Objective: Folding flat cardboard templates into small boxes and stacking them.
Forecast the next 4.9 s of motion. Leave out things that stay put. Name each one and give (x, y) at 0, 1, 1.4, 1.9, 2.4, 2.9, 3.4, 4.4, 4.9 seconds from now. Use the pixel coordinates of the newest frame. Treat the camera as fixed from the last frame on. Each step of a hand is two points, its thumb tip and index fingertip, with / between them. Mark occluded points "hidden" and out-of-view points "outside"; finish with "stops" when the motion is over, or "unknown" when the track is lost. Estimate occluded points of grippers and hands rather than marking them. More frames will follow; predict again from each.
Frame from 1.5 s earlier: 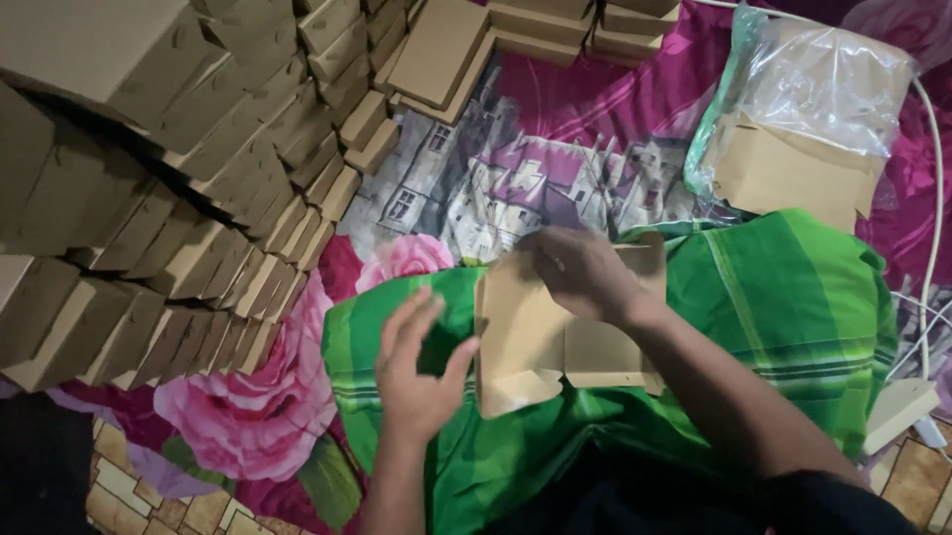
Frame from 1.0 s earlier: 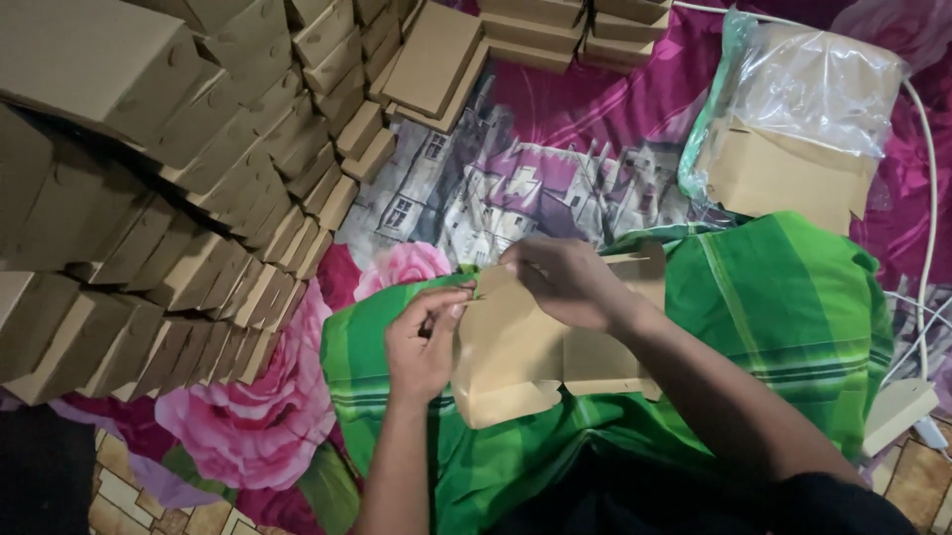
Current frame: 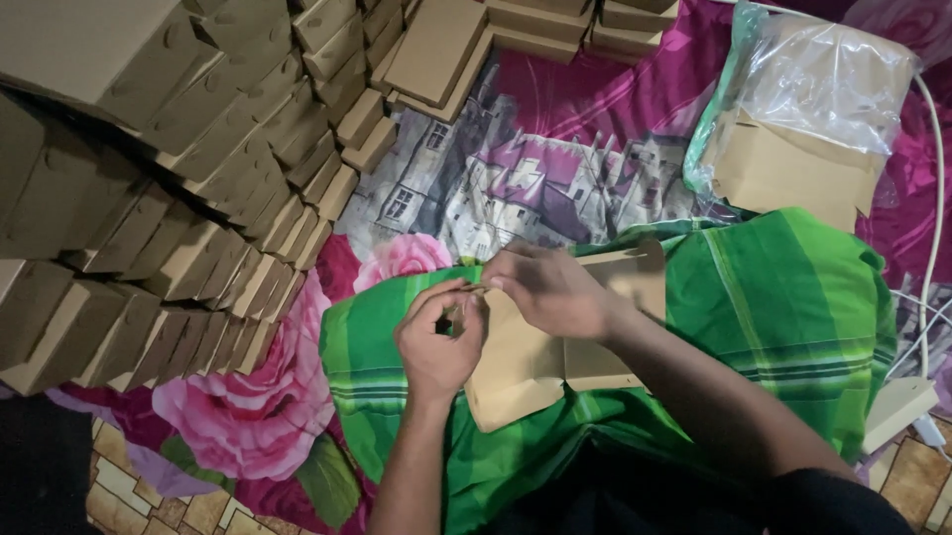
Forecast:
brown cardboard box template: (562, 339) (561, 337) (562, 336) (563, 337) (561, 340) (563, 343) (564, 342) (510, 334) (516, 362)
left hand: (474, 296)/(471, 300) (464, 293)/(467, 293) (461, 296)/(453, 281) (464, 297)/(465, 286) (460, 300)/(464, 282) (463, 303)/(476, 282) (465, 294)/(475, 287) (383, 321)/(385, 313) (419, 312)/(427, 294)
right hand: (486, 273)/(491, 279) (484, 272)/(483, 283) (490, 274)/(491, 284) (488, 280)/(499, 286) (483, 286)/(486, 287) (481, 288)/(484, 289) (481, 297)/(480, 287) (556, 274)/(549, 229) (527, 338)/(504, 313)

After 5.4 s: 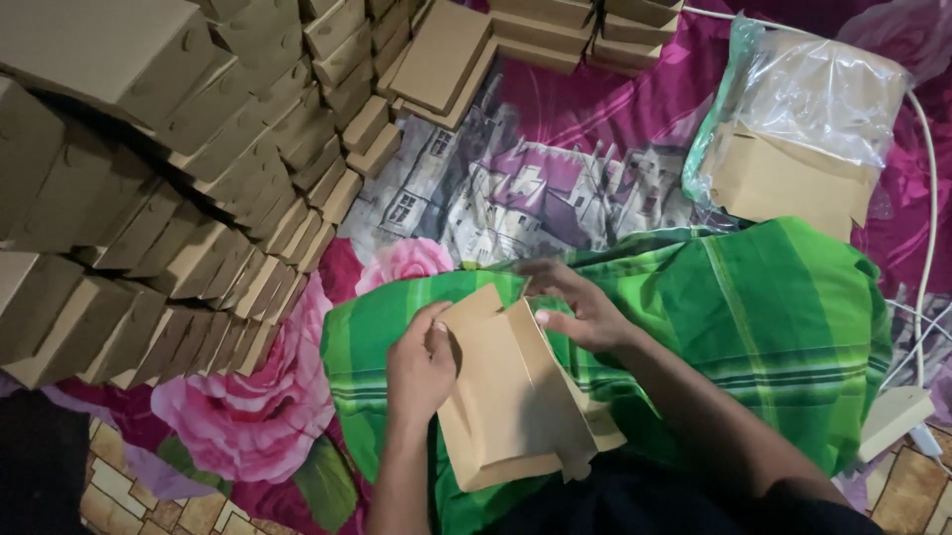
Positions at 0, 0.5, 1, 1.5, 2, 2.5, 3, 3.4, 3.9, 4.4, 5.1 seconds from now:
brown cardboard box template: (521, 389) (527, 400) (528, 401) (539, 402) (544, 396) (547, 390) (544, 392) (549, 397) (524, 351) (530, 234) (522, 244)
left hand: (434, 325)/(450, 301) (464, 330)/(478, 304) (471, 318)/(479, 311) (475, 322)/(480, 319) (476, 318)/(481, 315) (480, 321)/(485, 315) (485, 322)/(492, 313) (500, 327)/(494, 303) (497, 298)/(501, 288) (427, 279)/(400, 247) (450, 270)/(457, 272)
right hand: (532, 314)/(522, 291) (516, 333)/(506, 315) (499, 320)/(501, 315) (497, 321)/(502, 313) (502, 317)/(508, 314) (503, 315)/(505, 310) (502, 321)/(508, 303) (508, 319)/(505, 297) (519, 295)/(517, 281) (615, 216)/(611, 205) (615, 250)/(619, 223)

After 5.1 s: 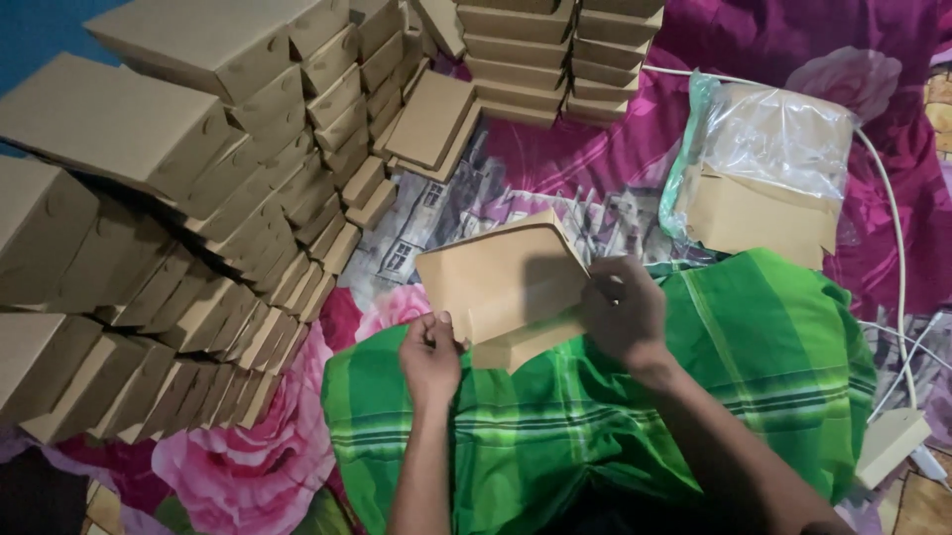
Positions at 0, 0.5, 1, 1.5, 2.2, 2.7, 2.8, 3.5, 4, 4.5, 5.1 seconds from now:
brown cardboard box template: (506, 290) (505, 287) (522, 287) (551, 284) (557, 281) (566, 284) (571, 289) (597, 326) (591, 359) (583, 360) (579, 365)
left hand: (441, 317)/(447, 319) (438, 314)/(450, 321) (452, 312)/(455, 305) (481, 317)/(481, 303) (490, 323)/(483, 304) (497, 324)/(495, 314) (495, 332)/(495, 318) (485, 336)/(491, 334) (498, 352)/(503, 356) (492, 356)/(503, 360) (496, 363)/(499, 366)
right hand: (592, 291)/(593, 267) (588, 283)/(588, 265) (594, 290)/(610, 254) (521, 335)/(525, 328) (516, 326)/(526, 331) (506, 341)/(502, 324) (512, 333)/(500, 307) (489, 356)/(492, 337) (501, 366)/(504, 354) stops

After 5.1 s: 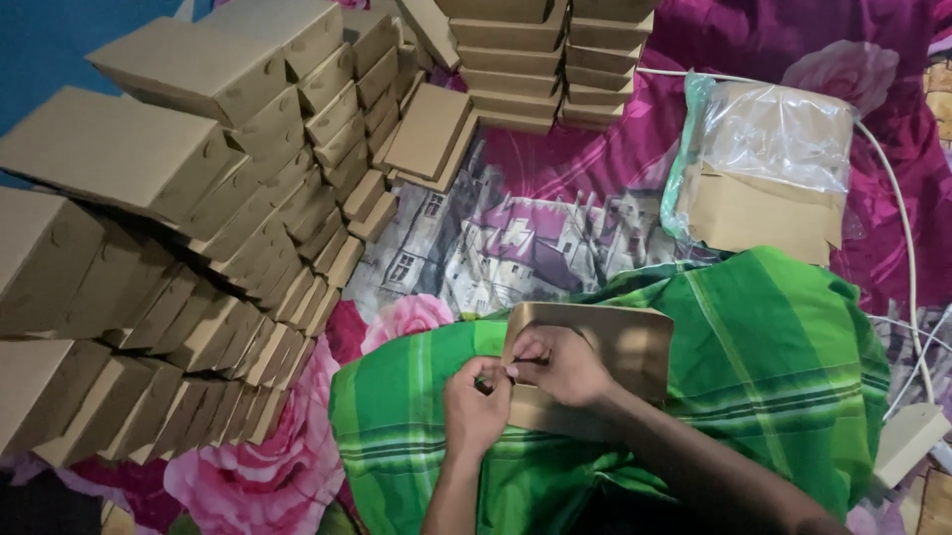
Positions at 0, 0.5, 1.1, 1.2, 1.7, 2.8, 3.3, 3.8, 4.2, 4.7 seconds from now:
brown cardboard box template: (588, 369) (603, 363) (602, 362) (605, 362) (608, 362) (611, 360) (614, 362) (615, 360) (614, 359) (589, 357)
left hand: (504, 369)/(508, 372) (508, 366)/(513, 361) (511, 357)/(515, 349) (508, 352)/(519, 349) (505, 353)/(519, 352) (513, 355)/(518, 355) (511, 357)/(519, 351) (517, 356)/(524, 352) (519, 351)/(529, 348) (526, 360)/(521, 340)
right hand: (504, 368)/(513, 364) (518, 361)/(516, 360) (516, 367)/(510, 351) (517, 367)/(513, 352) (520, 359)/(526, 343) (530, 351)/(534, 359) (532, 358)/(532, 351) (533, 349)/(535, 340) (531, 350)/(534, 352) (539, 355)/(561, 374)

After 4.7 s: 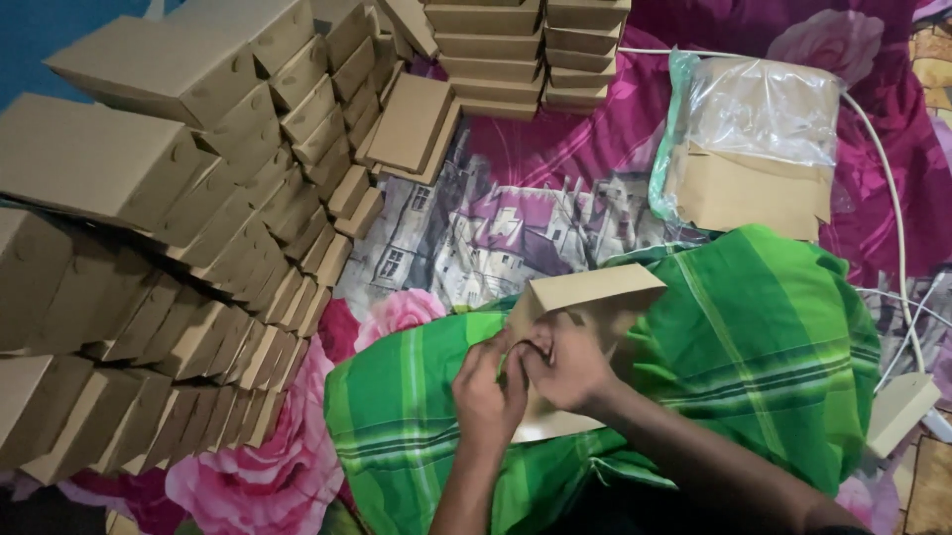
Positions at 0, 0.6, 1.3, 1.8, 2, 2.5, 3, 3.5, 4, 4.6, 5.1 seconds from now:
brown cardboard box template: (577, 345) (501, 335) (512, 342) (516, 301) (518, 295) (517, 343) (520, 369) (538, 355) (534, 341) (513, 326) (498, 308)
left hand: (514, 351)/(508, 331) (429, 317)/(423, 302) (468, 292)/(477, 283) (427, 294)/(389, 259) (382, 301)/(356, 290) (410, 299)/(411, 273) (461, 304)/(467, 297) (488, 288)/(504, 295) (493, 299)/(497, 276) (507, 293)/(483, 302) (520, 296)/(496, 304)
right hand: (527, 346)/(550, 363) (571, 357)/(574, 343) (560, 342)/(560, 262) (613, 287)/(610, 230) (612, 282)/(616, 224) (595, 314)/(591, 267) (497, 301)/(493, 289) (513, 284)/(505, 277) (531, 279)/(534, 271) (533, 281)/(525, 284) (526, 303)/(524, 291)

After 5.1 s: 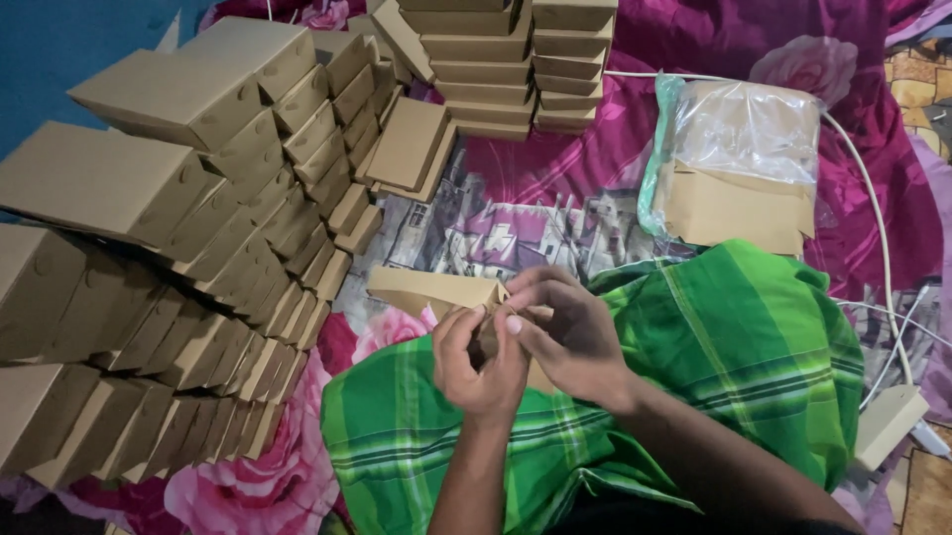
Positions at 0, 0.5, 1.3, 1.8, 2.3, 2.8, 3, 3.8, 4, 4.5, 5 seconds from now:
brown cardboard box template: (483, 320) (485, 314) (502, 321) (504, 310) (481, 283) (499, 291) (503, 297) (474, 301) (478, 276) (555, 280) (505, 306)
left hand: (504, 309)/(481, 316) (492, 317)/(467, 308) (503, 314)/(449, 295) (507, 310)/(465, 287) (547, 358)/(546, 368) (500, 387)/(524, 362) (524, 336)/(511, 313) (511, 306)/(451, 284) (502, 317)/(504, 289) (509, 304)/(510, 297) (501, 310)/(502, 309)
right hand: (509, 315)/(508, 304) (503, 318)/(504, 301) (513, 308)/(509, 300) (510, 315)/(517, 286) (556, 287)/(554, 251) (565, 276)/(563, 266) (563, 292)/(553, 272) (537, 319)/(536, 320) (546, 309)/(534, 316) (554, 295)/(543, 298) (512, 300)/(522, 286)

